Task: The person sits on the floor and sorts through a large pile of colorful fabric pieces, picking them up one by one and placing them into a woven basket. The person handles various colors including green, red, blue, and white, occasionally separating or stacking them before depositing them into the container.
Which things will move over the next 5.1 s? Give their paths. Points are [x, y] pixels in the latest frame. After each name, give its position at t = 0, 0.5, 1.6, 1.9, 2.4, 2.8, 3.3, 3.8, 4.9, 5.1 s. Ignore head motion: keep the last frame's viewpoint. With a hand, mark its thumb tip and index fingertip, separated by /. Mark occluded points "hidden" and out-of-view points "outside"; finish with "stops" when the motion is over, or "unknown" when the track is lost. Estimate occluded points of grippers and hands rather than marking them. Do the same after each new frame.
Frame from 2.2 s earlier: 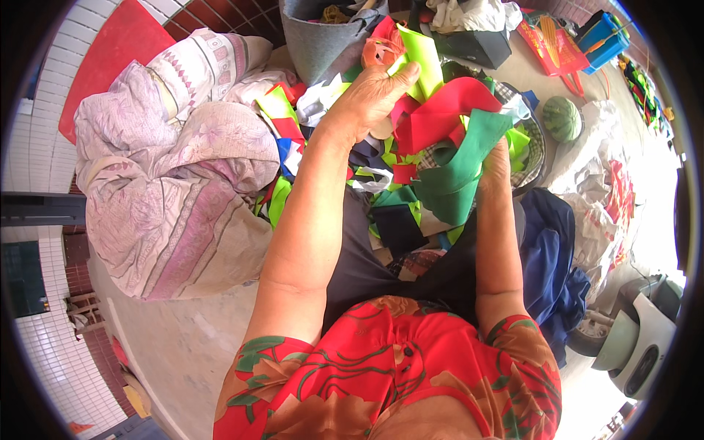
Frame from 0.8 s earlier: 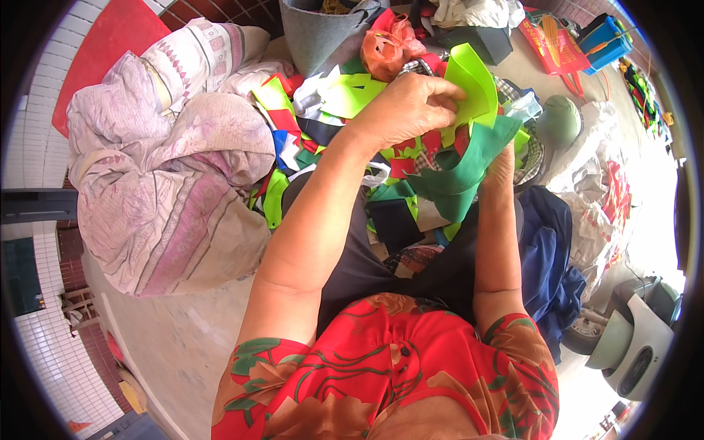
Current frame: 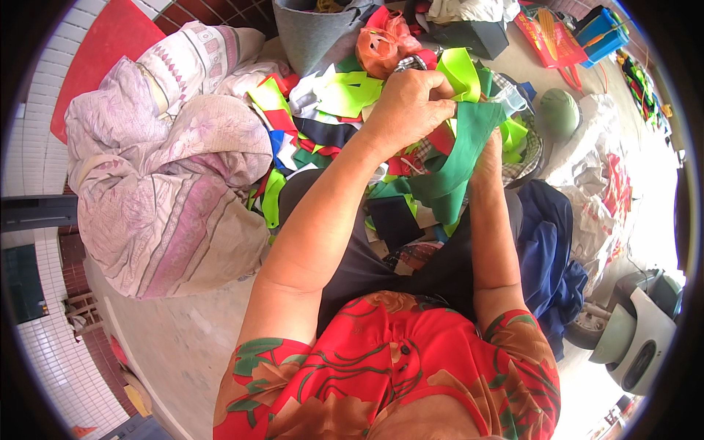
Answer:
neon yellow-green fabric piece: [460, 75] [458, 73] [432, 109] [417, 78] [447, 80] [445, 81] [429, 58] [417, 46] [354, 20] [368, 19]
red fabric piece: [442, 139] [443, 143] [465, 143] [471, 126] [463, 118] [453, 119] [439, 103] [428, 89] [398, 52] [402, 51]
dark green fabric strip: [460, 163] [458, 160] [487, 170] [485, 183] [483, 178] [479, 172] [450, 175] [460, 173] [465, 165] [467, 166]
light blue face mask: [509, 101] [512, 101] [500, 88] [506, 91] [484, 149] [470, 144] [453, 130] [452, 112] [466, 103] [461, 100]
left hand: [451, 105]/[447, 98] [451, 99]/[445, 99] [442, 103]/[440, 79] [404, 68]/[403, 51] [462, 106]/[458, 82] [446, 111]/[447, 77] [430, 82]/[424, 50] [416, 67]/[412, 43] [378, 40]/[363, 13] [387, 43]/[373, 16]
right hand: [475, 105]/[463, 94] [473, 110]/[468, 101] [487, 114]/[469, 98] [499, 109]/[475, 93] [486, 105]/[468, 93] [479, 107]/[464, 96] [458, 100]/[438, 90] [440, 111]/[430, 99] [447, 105]/[465, 88] [439, 111]/[458, 96]

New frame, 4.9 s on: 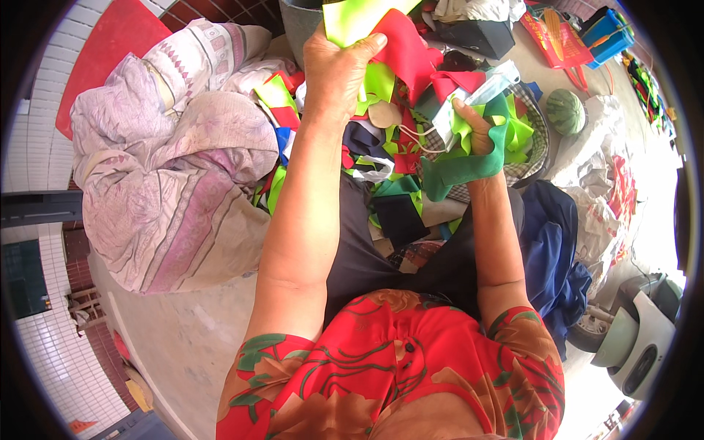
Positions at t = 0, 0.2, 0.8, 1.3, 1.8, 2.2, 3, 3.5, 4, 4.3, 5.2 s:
neon yellow-green fabric piece: [361, 16] [375, 16] [423, 11] hidden hidden hidden hidden hidden hidden hidden hidden
red fabric piece: [405, 49] [409, 48] [463, 40] hidden hidden hidden hidden hidden hidden hidden hidden
dark green fabric strip: [471, 163] [474, 165] [420, 182] [490, 168] [483, 176] [477, 169] [471, 166] [483, 171] [489, 107] hidden hidden
light blue face mask: [473, 101] [468, 98] [402, 124] [494, 109] [480, 107] [458, 96] [467, 104] [478, 106] [504, 152] [534, 183] [520, 190]
red fabric piece: [456, 84] [444, 89] [463, 90] [478, 91] [470, 85] [444, 70] [443, 80] [423, 52] [475, 82] [501, 150] [486, 186]
left hand: [385, 37]/[370, 10] [395, 39]/[380, 13] [462, 43]/[446, 22] [467, 48]/[450, 39] [473, 96]/[463, 78] [442, 63]/[436, 67] [444, 58]/[436, 68] [399, 20]/[407, 22] [474, 59]/[477, 54] [504, 128]/[517, 121] [528, 161]/[518, 156]
right hand: [453, 103]/[472, 87] [446, 109]/[464, 94] [385, 166]/[391, 131] [477, 109]/[488, 99] [481, 107]/[458, 97] [467, 108]/[453, 94] [467, 100]/[458, 95] [479, 105]/[474, 91] [506, 143]/[491, 135] [536, 175]/[521, 165] [517, 183]/[505, 175]

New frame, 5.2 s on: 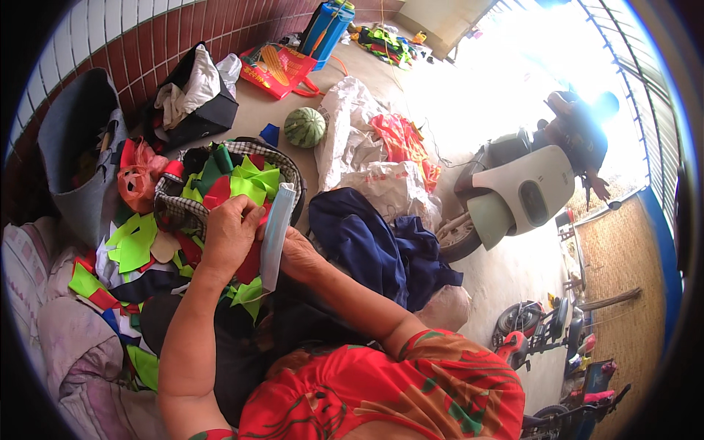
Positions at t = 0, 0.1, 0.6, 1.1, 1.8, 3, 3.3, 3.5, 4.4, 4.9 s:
dark green fabric strip: hidden hidden [272, 274] [268, 272] [263, 269] [263, 273] [261, 273] [254, 263] [232, 246] [221, 237]
light blue face mask: [276, 234] [275, 234] [289, 234] [287, 234] [284, 233] [286, 232] [281, 229] [276, 217] [226, 203] [233, 197]
red fabric piece: [249, 255] [257, 260] [282, 257] [283, 271] [273, 254] [277, 254] [272, 252] [264, 239] [208, 218] [170, 195]
left hand: [262, 211]/[254, 214] [263, 214]/[256, 216] [259, 203]/[244, 202] outside/[138, 189] [122, 398]/[50, 260] unknown
right hand: [269, 232]/[258, 234] [273, 229]/[259, 229] [281, 230]/[273, 230] [275, 229]/[269, 231] [277, 228]/[269, 233] [278, 227]/[272, 232] [276, 223]/[269, 229] [267, 208]/[259, 214] [231, 199]/[220, 192] [235, 194]/[229, 190]

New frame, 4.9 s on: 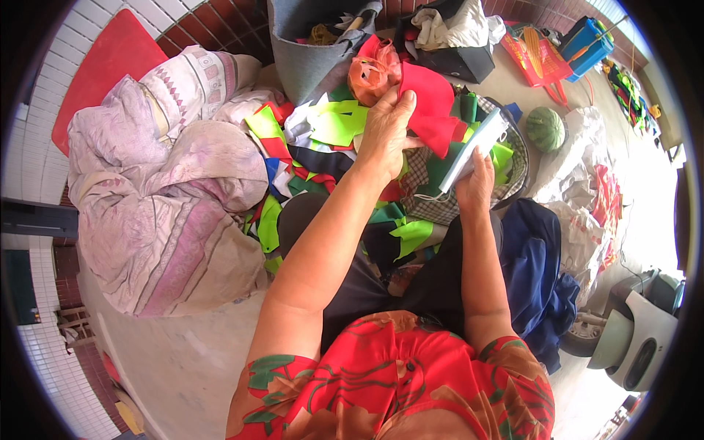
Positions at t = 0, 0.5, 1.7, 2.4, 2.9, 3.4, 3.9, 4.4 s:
light blue face mask: [473, 148] [463, 150] [454, 148] [469, 140] [468, 129] [434, 198] [438, 198] [429, 118]
red fabric piece: [429, 107] [434, 130] [438, 118] [453, 136] [447, 159] [446, 155] [450, 156] [439, 183]
left hand: [412, 91]/[419, 84] [427, 110]/[434, 102] [439, 129]/[442, 134] [451, 139]/[450, 144] [452, 148]/[447, 152] [430, 123]/[434, 129] [399, 101]/[403, 105] [444, 138]/[441, 142]
right hand: [478, 147]/[473, 140] [465, 150]/[470, 141] [454, 156]/[474, 137] [455, 155]/[458, 146] [456, 158]/[453, 149] [468, 148]/[461, 134] [467, 147]/[462, 130] [448, 154]/[440, 137]

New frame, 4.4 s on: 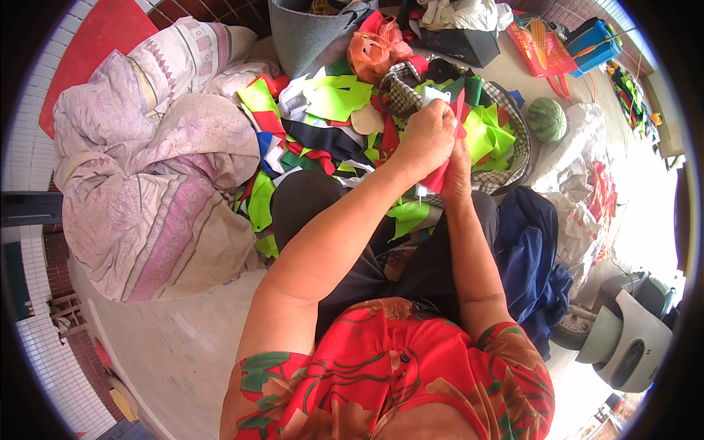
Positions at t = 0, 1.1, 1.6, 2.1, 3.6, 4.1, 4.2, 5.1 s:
red fabric piece: [442, 165] [554, 76] hidden hidden hidden hidden hidden hidden
neon yellow-green fabric piece: hidden hidden hidden hidden [263, 214] [268, 211] [268, 211] [247, 154]
left hand: [450, 119]/[448, 122] [402, 58]/[401, 58] [437, 81]/[432, 83] [331, 88]/[325, 92] [290, 184]/[268, 178] [296, 170]/[278, 169] [295, 169]/[280, 169] [223, 74]/[234, 86]
right hand: [454, 135]/[445, 117] [550, 71]/[558, 63] [475, 204]/[476, 188] [475, 214]/[478, 196] stops

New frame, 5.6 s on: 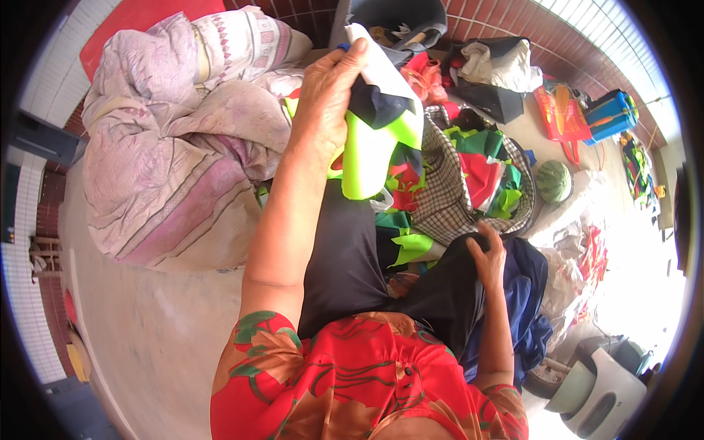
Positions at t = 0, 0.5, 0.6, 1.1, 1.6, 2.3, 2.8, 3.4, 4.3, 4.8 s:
bunch of navy, red and white fabric scraps: [382, 99] [444, 163] [450, 163] [449, 162] [450, 170] [465, 175] [455, 185] [451, 194] [434, 190] [448, 178]
neon yellow-green fabric piece: [372, 152] [411, 196] [406, 192] [408, 186] [402, 183] [418, 188] [379, 152] hidden hidden hidden
white fabric piece: hidden hidden hidden hidden hidden hidden [437, 167] [436, 167] [410, 140] [403, 129]
left hand: [362, 41]/[371, 56] [455, 122]/[452, 136] [458, 130]/[449, 143] [445, 125]/[439, 134] [433, 112]/[432, 124] [453, 141]/[443, 134] [377, 98]/[381, 93] [432, 141]/[414, 135] [408, 92]/[409, 97] [389, 84]/[393, 88]
right hand: [471, 242]/[481, 224] [449, 171]/[461, 147] [453, 174]/[460, 156] [478, 177]/[467, 158] [480, 172]/[491, 155] [466, 173]/[459, 160] [483, 172]/[471, 162] [479, 173]/[465, 161] [457, 169]/[445, 163] [470, 170]/[467, 159]

